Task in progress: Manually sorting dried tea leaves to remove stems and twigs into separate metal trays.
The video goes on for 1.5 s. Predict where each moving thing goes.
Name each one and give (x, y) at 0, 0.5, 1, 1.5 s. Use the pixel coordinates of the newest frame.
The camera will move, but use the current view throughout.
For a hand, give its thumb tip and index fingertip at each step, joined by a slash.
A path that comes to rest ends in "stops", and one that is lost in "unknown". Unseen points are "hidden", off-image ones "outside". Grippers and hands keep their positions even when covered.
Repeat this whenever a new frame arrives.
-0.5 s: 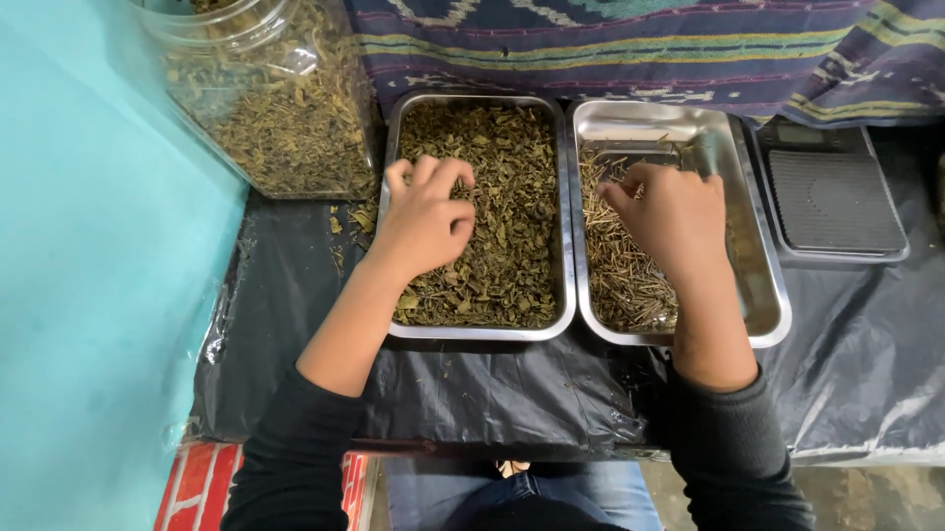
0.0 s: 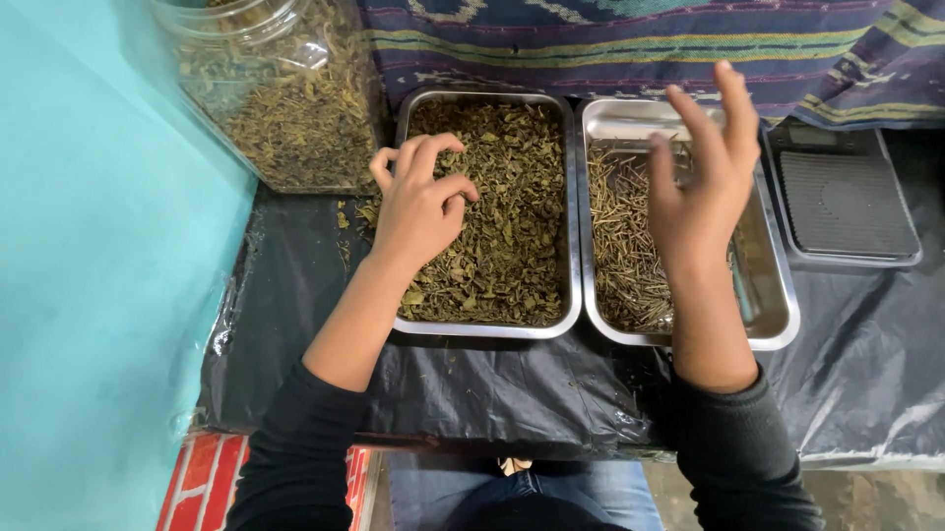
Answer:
left hand: (455, 187)/(471, 201) (448, 185)/(469, 175) (480, 196)/(487, 183) (483, 197)/(478, 198)
right hand: (664, 132)/(673, 93) (714, 146)/(683, 137) (689, 147)/(659, 135) (688, 146)/(655, 137)

